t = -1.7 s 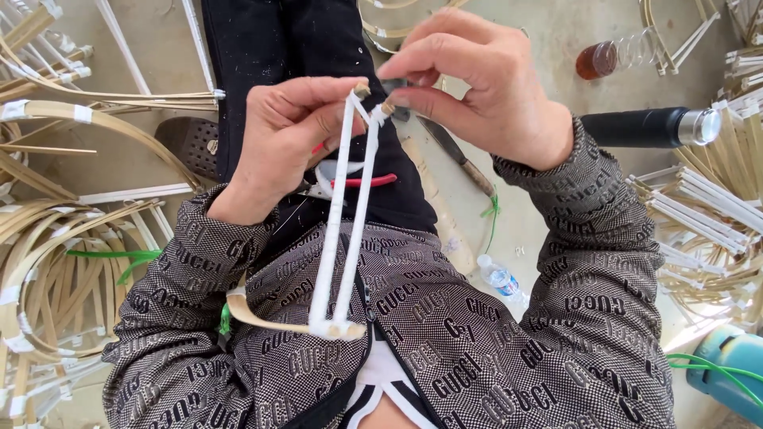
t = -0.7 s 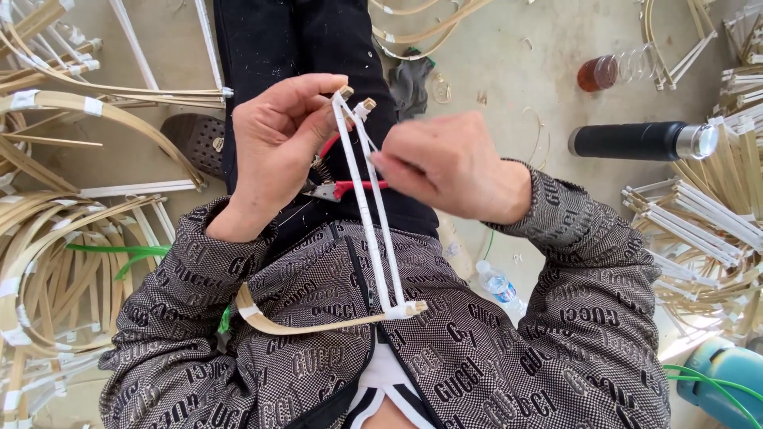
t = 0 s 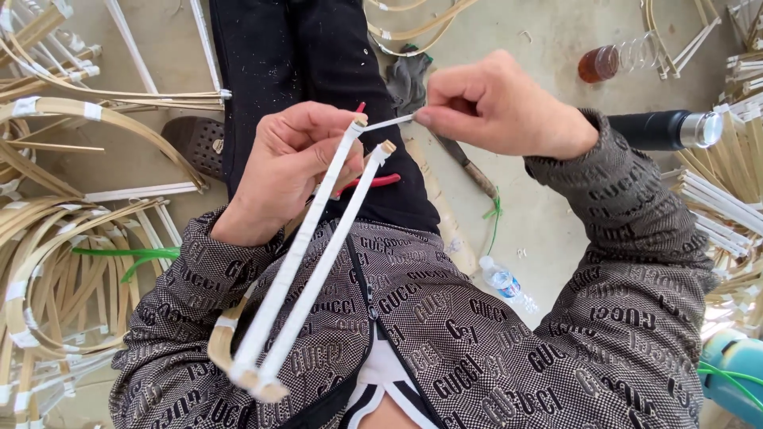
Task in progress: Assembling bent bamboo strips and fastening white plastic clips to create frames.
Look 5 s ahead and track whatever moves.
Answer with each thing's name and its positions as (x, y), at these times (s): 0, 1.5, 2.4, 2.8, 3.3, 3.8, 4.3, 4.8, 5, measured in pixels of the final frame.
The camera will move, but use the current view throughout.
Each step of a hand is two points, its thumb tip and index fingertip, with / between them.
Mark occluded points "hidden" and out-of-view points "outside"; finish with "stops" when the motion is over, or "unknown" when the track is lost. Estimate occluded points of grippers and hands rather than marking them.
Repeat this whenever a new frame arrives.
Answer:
bent bamboo frame with white-wrapped crossbars: (304, 262) (377, 238) (376, 243) (379, 249) (376, 247) (369, 249) (367, 255) (373, 256) (375, 261)
white plastic binding strip: (389, 123) (372, 148) (376, 152) (379, 137) (385, 160) (352, 113) (350, 102) (364, 118) (359, 136)
left hand: (342, 136)/(355, 115) (341, 136)/(351, 104) (342, 138)/(357, 118) (350, 145)/(365, 125) (345, 140)/(361, 122) (347, 142)/(364, 120) (348, 142)/(368, 125) (354, 150)/(373, 131) (355, 153)/(374, 136)
right hand: (422, 123)/(449, 124) (376, 151)/(376, 136) (390, 140)/(351, 112) (367, 128)/(363, 113) (401, 162)/(384, 153) (372, 133)/(368, 115) (365, 118)/(377, 110) (373, 138)/(367, 123) (368, 150)/(378, 135)

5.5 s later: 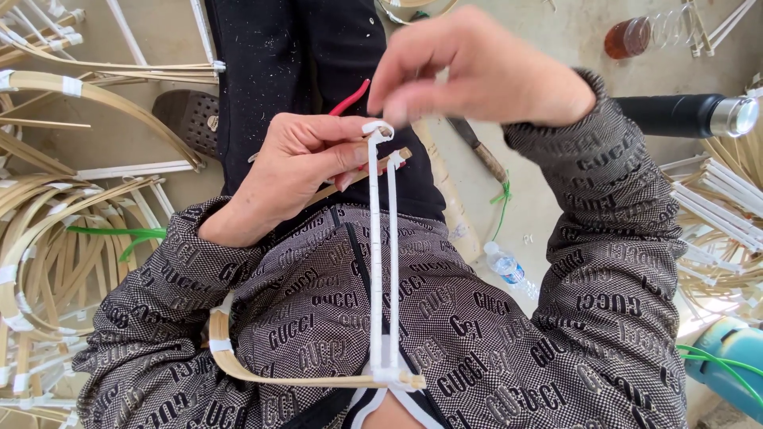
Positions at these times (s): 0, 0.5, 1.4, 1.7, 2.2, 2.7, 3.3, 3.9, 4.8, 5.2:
bent bamboo frame with white-wrapped crossbars: (380, 262) (388, 278) (266, 258) (285, 268) (244, 263) (225, 257) (243, 221) (225, 217) (283, 232) (290, 232)
knife with wooden handle: (477, 145) (477, 145) (477, 145) (477, 145) (477, 145) (477, 145) (465, 108) (462, 97) (440, 159) (430, 165)
white plastic binding strip: (380, 127) (382, 131) (313, 121) (325, 129) (371, 131) (360, 131) (316, 95) (266, 55) (327, 121) (366, 119)
left hand: (369, 148)/(389, 129) (377, 165)/(397, 147) (321, 137)/(330, 105) (329, 143)/(342, 120) (313, 136)/(330, 100) (332, 144)/(346, 102) (314, 124)/(324, 89) (265, 87)/(256, 67) (307, 120)/(281, 105) (301, 119)/(297, 110)
right hand: (388, 127)/(383, 110) (378, 123)/(378, 111) (354, 131)/(354, 115) (355, 141)/(377, 122) (398, 150)/(408, 141) (364, 141)/(372, 130) (435, 74)/(445, 79) (463, 106)/(472, 103) (407, 133)/(335, 104) (395, 147)/(331, 110)

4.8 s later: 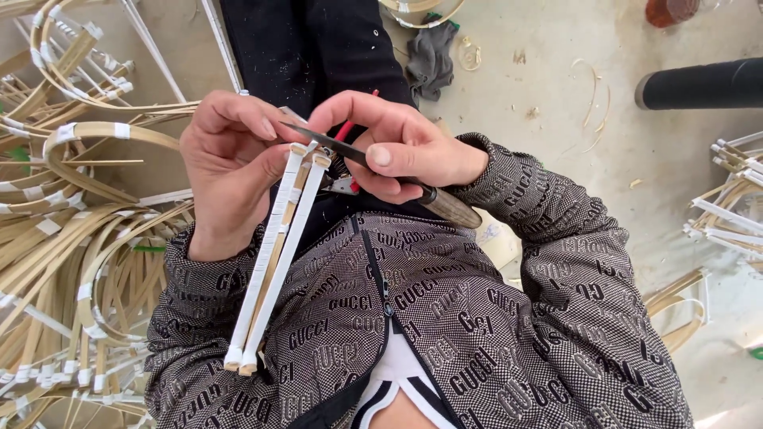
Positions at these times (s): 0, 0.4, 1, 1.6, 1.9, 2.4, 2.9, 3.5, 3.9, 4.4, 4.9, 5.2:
bent bamboo frame with white-wrapped crossbars: (279, 250) (289, 250) (305, 236) (227, 177) (215, 134) (229, 89) (300, 109) (339, 123) (270, 189) (293, 252) (319, 252) (324, 253)
red-handled pruning shears: (342, 167) (342, 167) (342, 167) (342, 167) (342, 167) (342, 167) (342, 167) (342, 167) (342, 167) (317, 168) (338, 102) (329, 110)
knife with wooden handle: (387, 176) (387, 182) (406, 190) (462, 123) (487, 110) (453, 95) stops
white plastic binding strip: (312, 145) (345, 140) (356, 138) (449, 5) hidden hidden hidden hidden hidden hidden hidden hidden
left hand: (293, 147)/(269, 136) (291, 145)/(286, 138) (302, 139)/(292, 142) (174, 78)/(168, 63) (130, 64)/(110, 30) (125, 105)/(85, 53) (263, 219)/(233, 157) (316, 254)/(308, 181) (288, 108)/(284, 52) (269, 162)/(267, 130) (288, 161)/(289, 133) (290, 157)/(290, 129)
right hand: (375, 150)/(318, 129) (370, 164)/(315, 135) (353, 159)/(314, 133) (429, 29)/(422, 27) (469, 79)/(484, 53) (346, 73)/(332, 30) (345, 39)/(337, 5) (352, 33)/outside (325, 87)/(316, 26) (359, 179)/(308, 139) (380, 108)/(358, 61) (385, 123)/(344, 70)

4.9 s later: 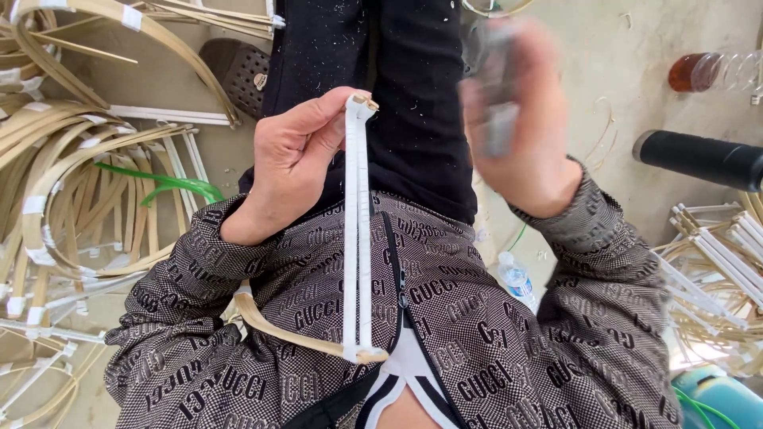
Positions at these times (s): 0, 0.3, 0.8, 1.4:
bent bamboo frame with white-wrapped crossbars: (355, 232) (360, 234) (348, 236) (346, 220)
red-handled pruning shears: (495, 89) (474, 95) (417, 123) (391, 107)
right hand: (465, 97)/(479, 42) (461, 115)/(461, 45) (428, 150)/(415, 70) (399, 123)/(394, 89)

